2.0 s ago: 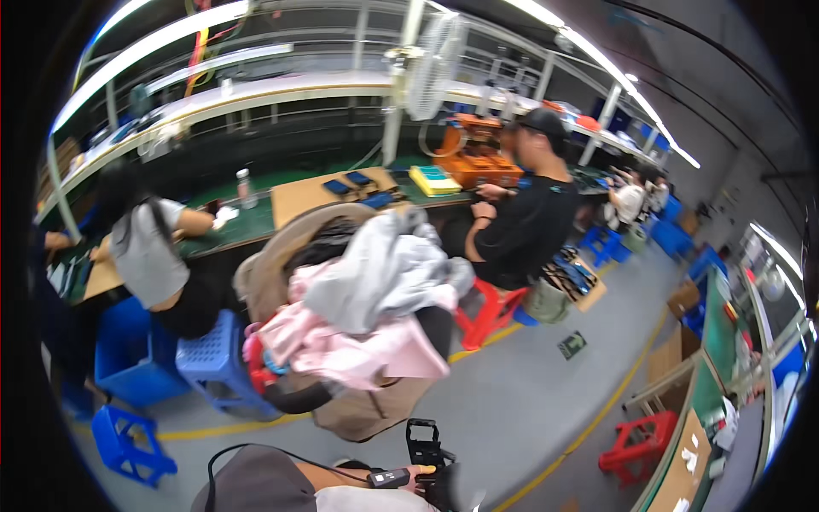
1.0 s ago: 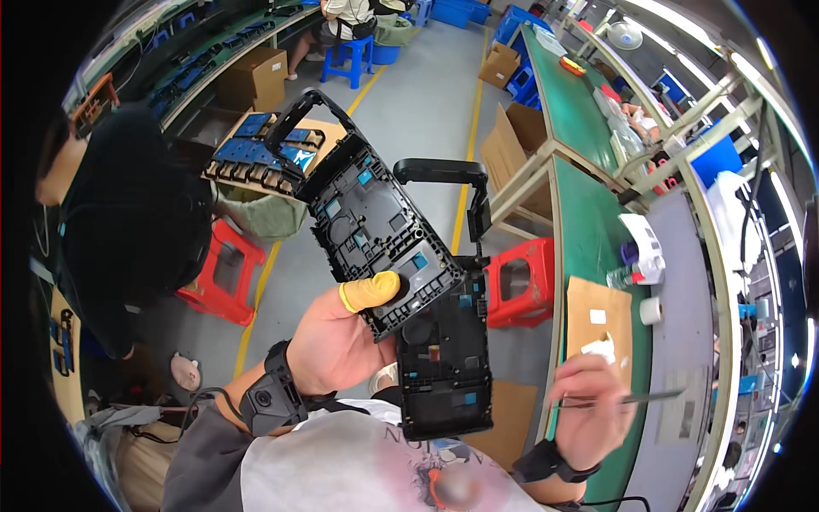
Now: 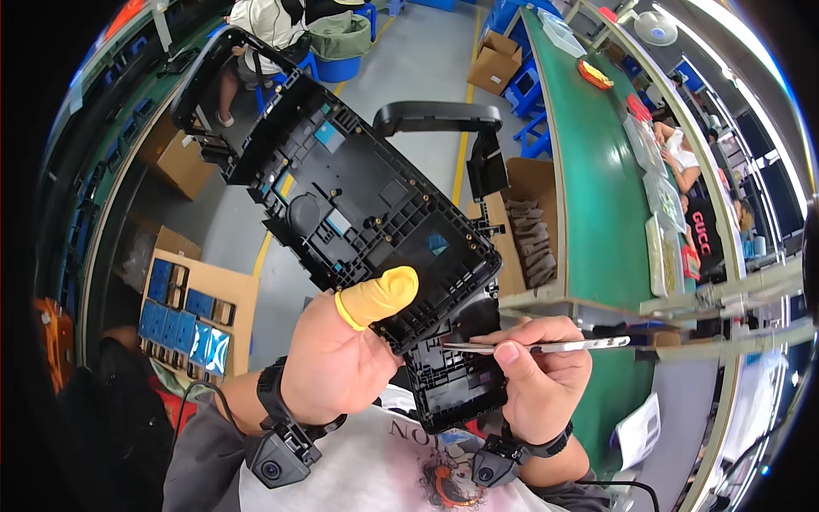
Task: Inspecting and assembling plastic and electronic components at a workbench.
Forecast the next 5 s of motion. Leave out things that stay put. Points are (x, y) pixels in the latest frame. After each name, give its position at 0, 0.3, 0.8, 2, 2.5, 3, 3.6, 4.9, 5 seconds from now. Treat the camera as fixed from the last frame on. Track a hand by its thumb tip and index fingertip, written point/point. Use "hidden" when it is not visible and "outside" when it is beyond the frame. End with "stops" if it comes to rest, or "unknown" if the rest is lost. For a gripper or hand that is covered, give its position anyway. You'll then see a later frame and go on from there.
black plastic housing with loop frame: (352, 205) (376, 60) outside outside outside outside hidden outside outside
black plastic housing with loop frame: (458, 333) (420, 41) outside outside outside outside hidden outside outside
metal tweezers: (537, 346) (475, 112) (485, 19) outside outside outside outside outside outside
left hand: (407, 281)/(434, 246) (389, 77)/(414, 82) outside/(441, 4) outside outside outside unknown
right hand: (505, 347)/(521, 335) (454, 117)/(461, 111) (471, 22)/(476, 20) outside outside outside outside outside outside

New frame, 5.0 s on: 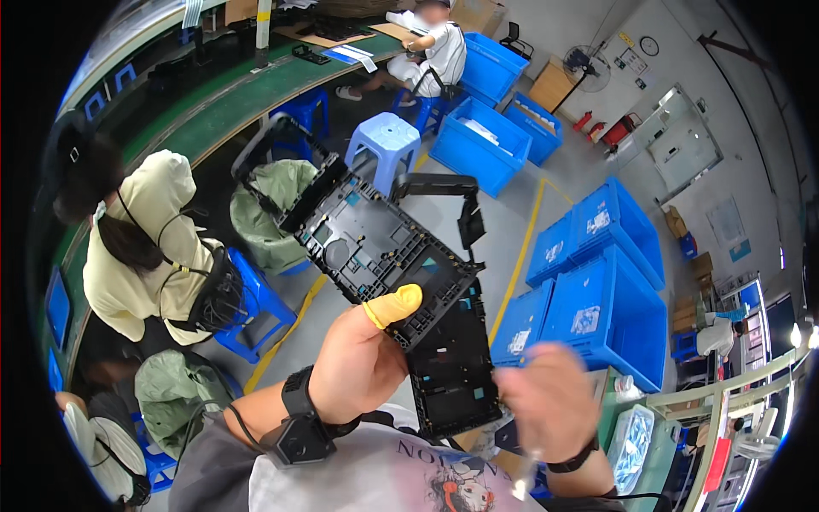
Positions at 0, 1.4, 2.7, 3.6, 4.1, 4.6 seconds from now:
black plastic housing with loop frame: (366, 243) (398, 36) (291, 49) (271, 66) (324, 34) (297, 41)
black plastic housing with loop frame: (453, 346) (434, 37) (360, 35) (276, 44) stops
metal tweezers: (525, 467) (438, 63) (389, 42) (359, 31) (344, 26) hidden
left hand: (416, 291)/(452, 282) (416, 43)/(424, 45) (307, 50)/(309, 52) (290, 66)/(282, 68) (333, 36)/(325, 38) (300, 41)/(293, 44)
right hand: (511, 398)/(507, 369) (435, 65)/(435, 55) (381, 49)/(380, 51) (338, 69)/(339, 71) (337, 31)/(335, 34) (347, 27)/(344, 29)

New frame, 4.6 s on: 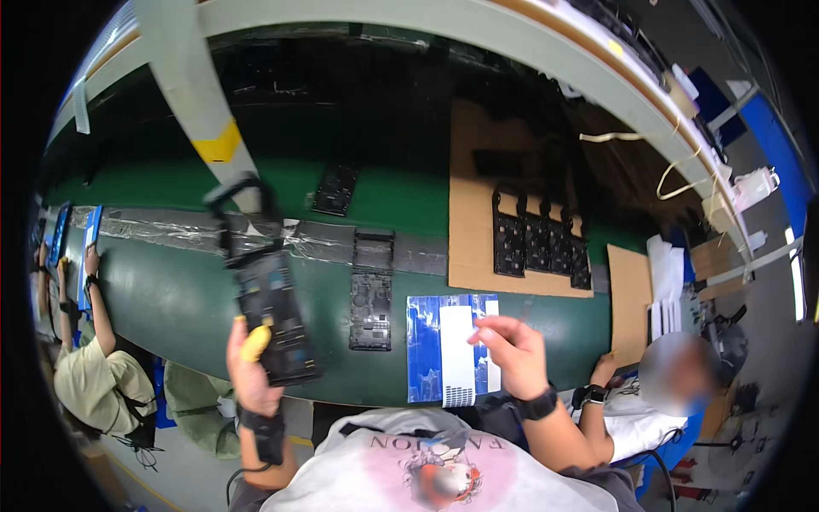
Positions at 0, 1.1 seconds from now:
black plastic housing with loop frame: (271, 307) (277, 491)
left hand: (260, 329)/(258, 306) (275, 511)/(268, 494)
right hand: (483, 337)/(479, 324) (371, 414)/(381, 408)

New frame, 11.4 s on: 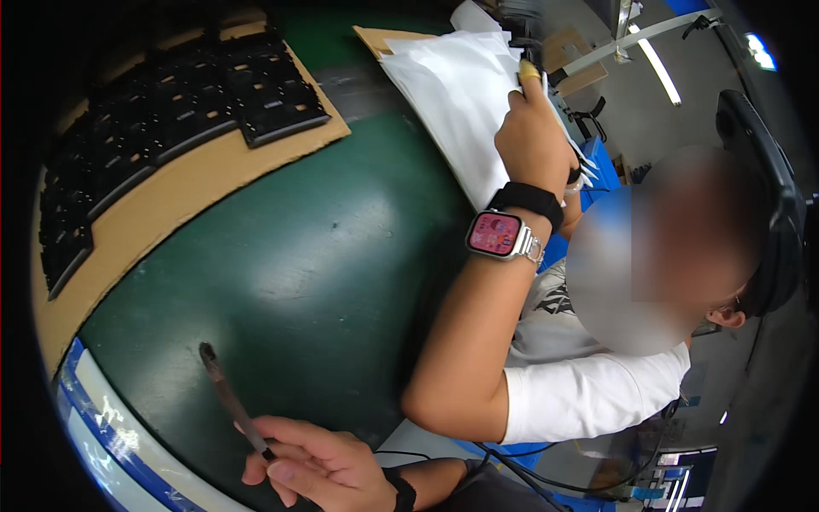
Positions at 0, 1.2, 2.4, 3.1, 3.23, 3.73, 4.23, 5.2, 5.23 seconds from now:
metal tweezers: (238, 410) outside hidden outside hidden hidden outside outside outside
right hand: (271, 471)/(247, 434) outside unknown

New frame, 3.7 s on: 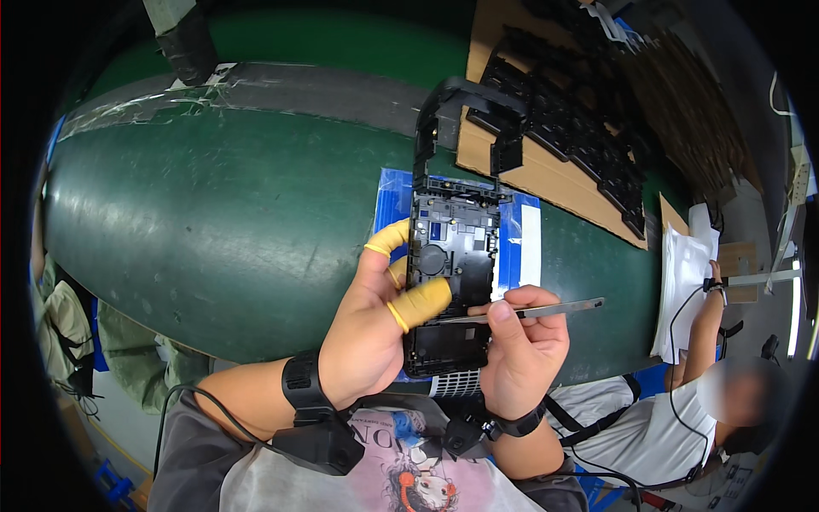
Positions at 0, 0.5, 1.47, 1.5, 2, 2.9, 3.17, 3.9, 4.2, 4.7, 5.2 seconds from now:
black plastic housing with loop frame: (453, 262) (411, 234) (421, 254) (421, 256) (456, 289) (450, 289) (450, 289) (375, 68) (357, 44) (337, 16) hidden
black plastic housing with loop frame: (500, 95) (500, 95) (500, 95) (500, 95) (500, 95) (500, 95) (500, 95) (500, 95) (500, 95) (447, 77) (449, 187)
metal tweezers: (518, 314) (532, 351) (529, 354) (531, 354) (527, 307) (515, 305) (515, 306) (583, 334) (573, 331) stops
left hand: (442, 291)/(423, 224) (409, 265)/(370, 180) (381, 226)/(398, 188) (385, 227)/(399, 190) (426, 262)/(439, 235) (425, 266)/(432, 237) (425, 265)/(432, 236) (348, 45)/(363, 53) (408, 44)/(399, 30) (410, 45)/(405, 43) (331, 151)/(358, 139)
right hand: (498, 308)/(514, 292) (510, 348)/(521, 339) (503, 350)/(513, 340) (505, 351)/(516, 341) (509, 303)/(525, 283) (497, 295)/(509, 282) (494, 298)/(510, 284) (576, 325)/(581, 319) (562, 325)/(571, 316) (552, 319)/(558, 309) (551, 323)/(549, 312)

